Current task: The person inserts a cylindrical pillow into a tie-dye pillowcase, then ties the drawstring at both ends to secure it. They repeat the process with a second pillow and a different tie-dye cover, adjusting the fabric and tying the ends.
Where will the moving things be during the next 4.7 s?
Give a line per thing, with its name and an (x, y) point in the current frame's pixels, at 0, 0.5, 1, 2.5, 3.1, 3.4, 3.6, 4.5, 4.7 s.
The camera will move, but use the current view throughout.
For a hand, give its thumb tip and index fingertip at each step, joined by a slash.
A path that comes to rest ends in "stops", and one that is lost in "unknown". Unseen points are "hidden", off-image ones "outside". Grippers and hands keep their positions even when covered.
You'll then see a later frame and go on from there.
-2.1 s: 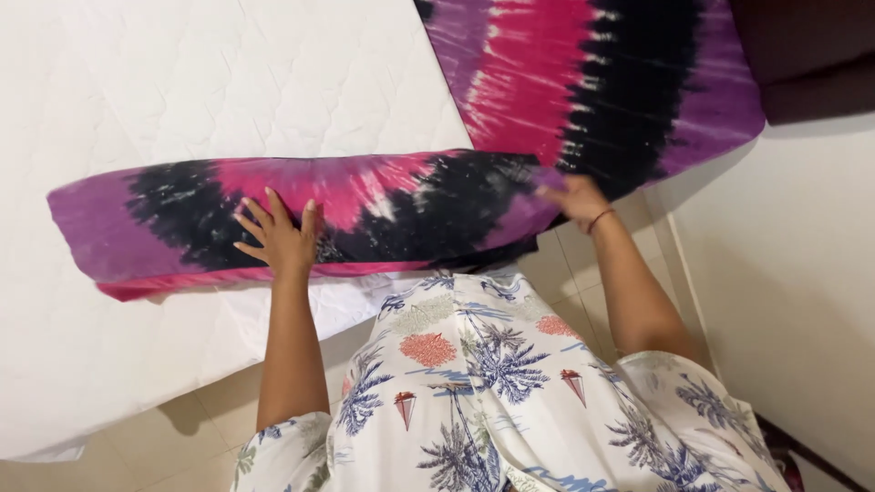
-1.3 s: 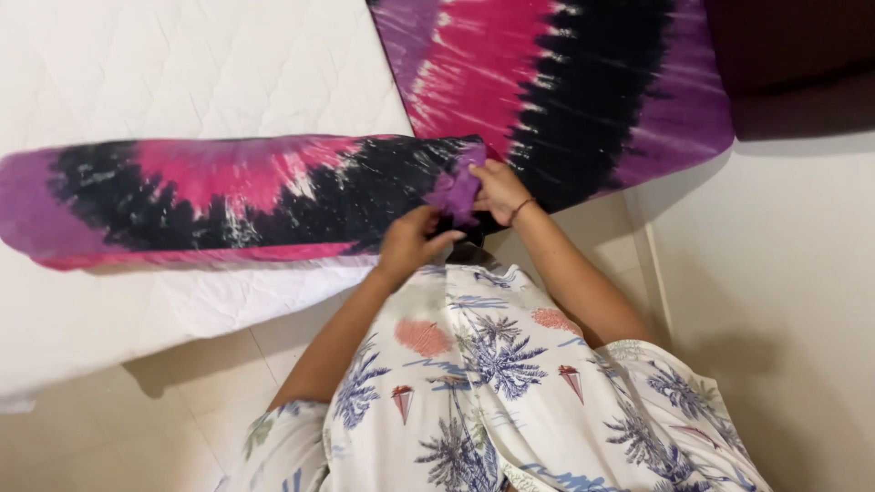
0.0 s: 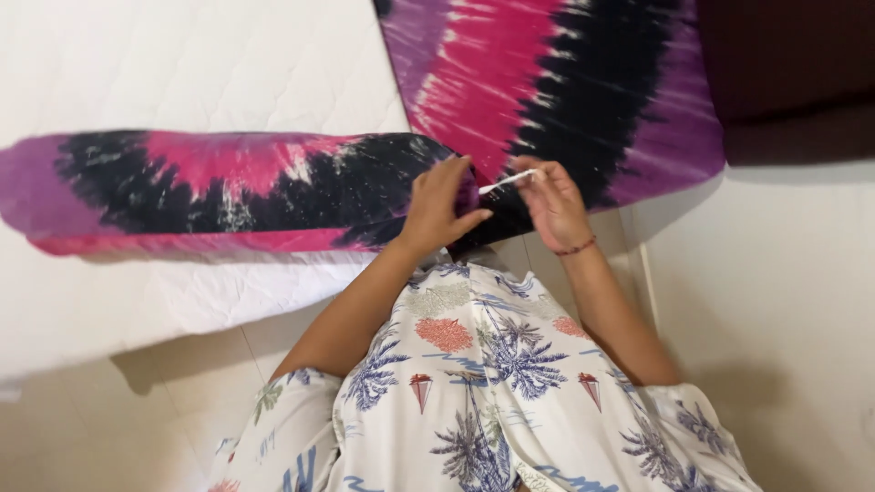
bolster pillow in tie-dye drawstring cover: (235, 191) (229, 174) (237, 171) (229, 179) stops
left hand: (479, 203)/(462, 168) (452, 187)/(457, 183) (461, 214)/(461, 215) (462, 190)/(461, 190) (459, 198)/(454, 196) stops
right hand: (533, 174)/(531, 174) (690, 202)/(688, 210) (540, 193)/(543, 191) (458, 220)/(454, 220) (465, 200)/(468, 191) (461, 199)/(462, 191) (460, 200)/(461, 189) (464, 199)/(464, 195) (465, 200)/(461, 200)

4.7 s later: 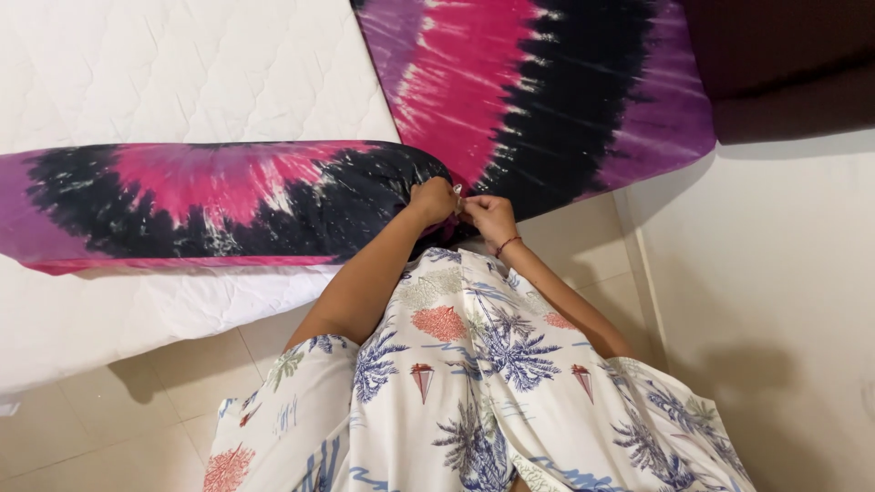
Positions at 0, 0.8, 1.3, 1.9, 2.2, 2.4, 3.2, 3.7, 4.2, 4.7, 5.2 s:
bolster pillow in tie-dye drawstring cover: (216, 202) (213, 200) (200, 211) (197, 179) (171, 141) (231, 187) (254, 230) (261, 230) (273, 224) (279, 224) (278, 216)
left hand: (457, 197)/(452, 201) (464, 219)/(455, 214) (439, 231)/(425, 208) (251, 200)/(243, 193) (214, 209)/(200, 181) (182, 276)/(180, 230) (194, 224)/(160, 194) (229, 240)/(191, 213) (455, 188)/(433, 161) (429, 180)/(425, 189) (404, 140)/(393, 142)
right hand: (464, 203)/(459, 203) (473, 200)/(468, 204) (480, 195)/(479, 199) (410, 249)/(401, 209) (384, 217)/(378, 208) (420, 133)/(376, 138) (435, 244)/(453, 233) (464, 175)/(463, 179) (427, 234)/(430, 218) (472, 188)/(486, 174) (461, 138)/(457, 146)

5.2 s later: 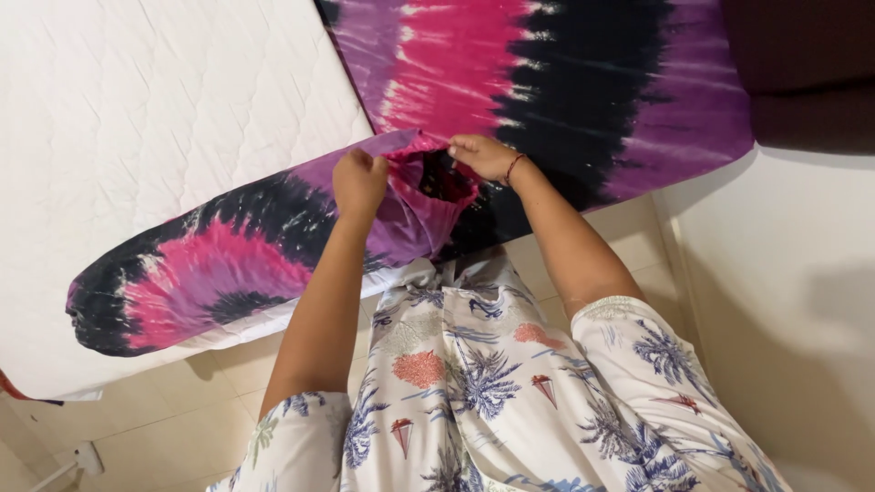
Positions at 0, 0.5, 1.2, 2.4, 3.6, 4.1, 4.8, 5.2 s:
bolster pillow in tie-dye drawstring cover: (260, 249) (262, 248) (253, 255) (249, 271) (247, 270) (251, 265) stops
left hand: (384, 159)/(374, 161) (430, 144)/(425, 150) (451, 142)/(443, 126) (457, 177)/(456, 159) (456, 192)/(461, 185) (470, 178)/(469, 179) (466, 181)/(468, 180) (461, 189)/(461, 188)
right hand: (450, 149)/(447, 157) (445, 150)/(448, 155) (468, 154)/(466, 160) (493, 178)/(487, 183) (599, 84)/(601, 91) (499, 158)/(507, 159) (489, 168)/(502, 160) (557, 132)/(582, 126)

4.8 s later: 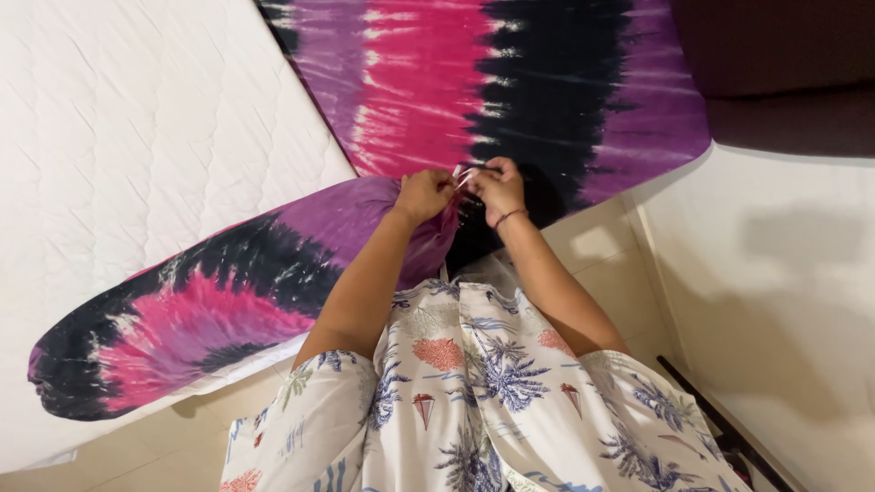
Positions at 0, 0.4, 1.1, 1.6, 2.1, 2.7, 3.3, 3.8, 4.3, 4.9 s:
bolster pillow in tie-dye drawstring cover: (235, 301) (238, 298) (238, 298) (240, 298) (242, 296) (242, 296) (235, 292) (232, 298) (226, 321) (234, 322)
left hand: (453, 188)/(454, 186) (448, 196)/(447, 195) (450, 198)/(450, 190) (445, 190)/(450, 186) (452, 192)/(447, 188) (450, 190)/(441, 189) (439, 187)/(441, 190) (449, 194)/(446, 191) (194, 347)/(183, 365) (244, 374)/(238, 391)
right hand: (474, 172)/(485, 163) (538, 130)/(561, 123) (469, 196)/(473, 205) (450, 213)/(445, 212) (460, 181)/(458, 178) (455, 187)/(458, 172) (448, 190)/(448, 189) (477, 179)/(479, 180) (414, 234)/(436, 191) (407, 219)/(428, 177)

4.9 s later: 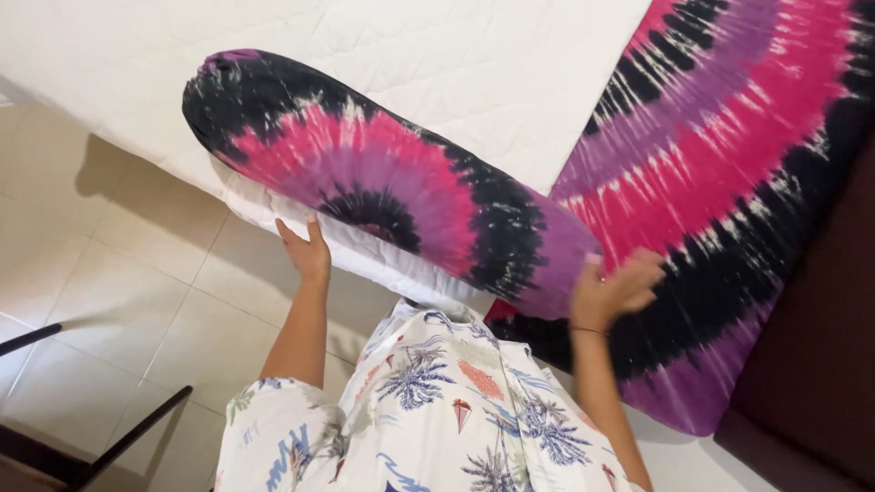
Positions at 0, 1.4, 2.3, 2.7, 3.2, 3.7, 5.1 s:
bolster pillow in tie-dye drawstring cover: (386, 184) (397, 143) outside outside stops
left hand: (314, 219)/(278, 223) (230, 125)/(239, 131) (223, 51)/(235, 50) (299, 89)/(304, 102) (463, 248)/(462, 250) (520, 395)/(518, 397) outside
right hand: (586, 264)/(639, 258) (529, 224)/(527, 224) (421, 262)/(429, 260) (418, 308)/(423, 311) (351, 453)/(360, 454) outside outside

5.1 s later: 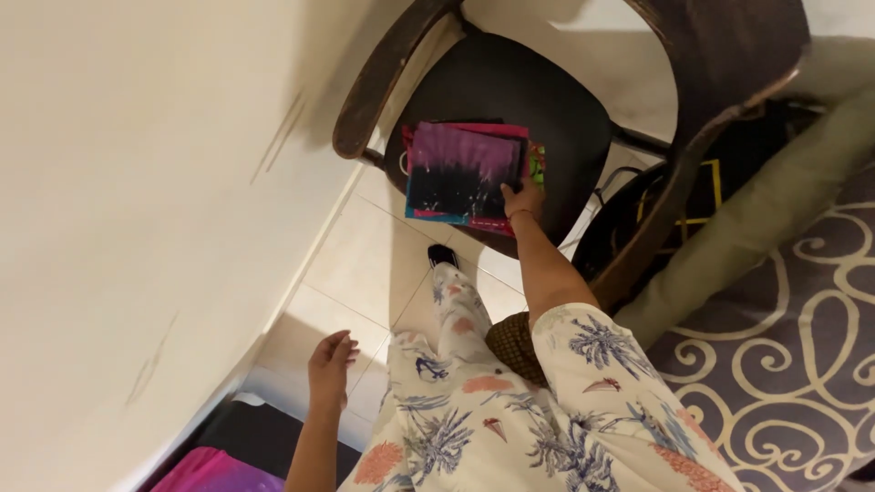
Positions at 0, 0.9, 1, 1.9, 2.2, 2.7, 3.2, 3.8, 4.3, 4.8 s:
rectangular tie-dye pillowcase: (463, 169) (336, 472) outside outside outside outside outside outside outside outside
left hand: (345, 340)/(347, 333) (325, 475)/(342, 457) outside outside outside outside outside outside unknown
right hand: (502, 184)/(516, 177) outside outside outside outside outside outside outside unknown

